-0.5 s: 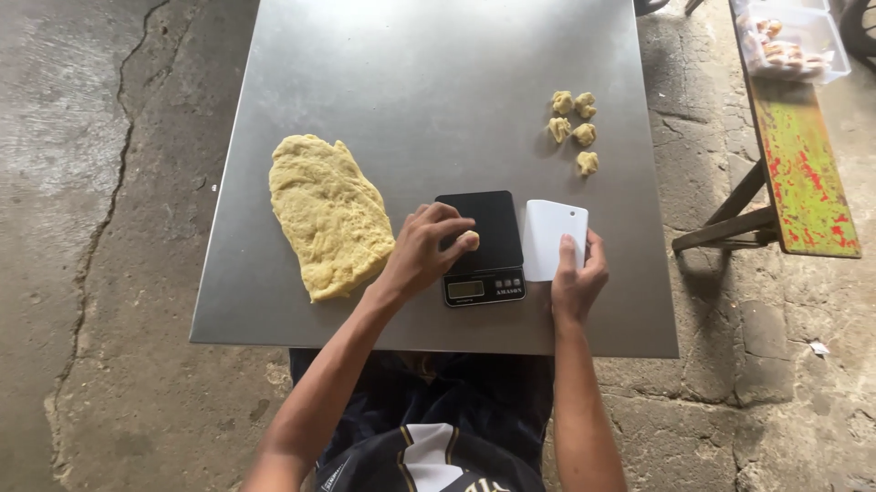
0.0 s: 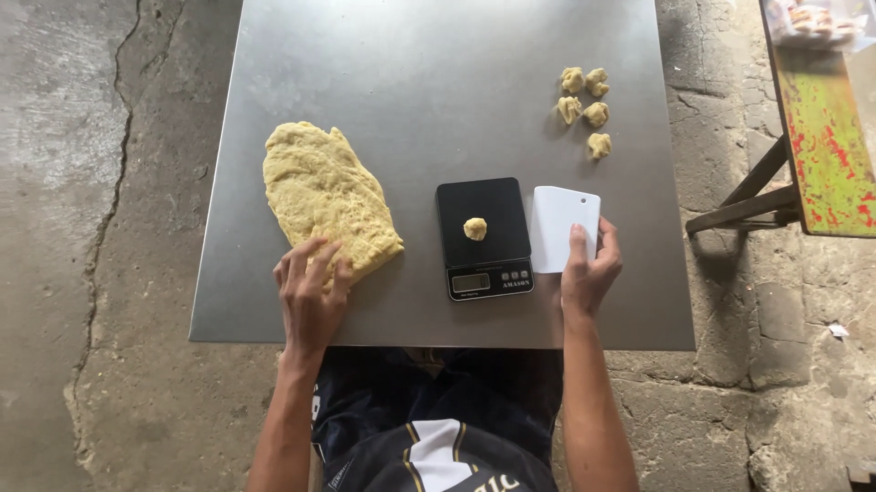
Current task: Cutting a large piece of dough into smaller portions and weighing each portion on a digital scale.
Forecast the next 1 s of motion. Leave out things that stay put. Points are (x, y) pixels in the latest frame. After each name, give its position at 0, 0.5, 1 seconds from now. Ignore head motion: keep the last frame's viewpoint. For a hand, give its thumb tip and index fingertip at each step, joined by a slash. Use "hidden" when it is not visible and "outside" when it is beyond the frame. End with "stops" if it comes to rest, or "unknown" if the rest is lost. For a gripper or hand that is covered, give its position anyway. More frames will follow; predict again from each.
left hand: (342, 260)/(341, 245) (348, 244)/(347, 233) (437, 288)/(439, 250)

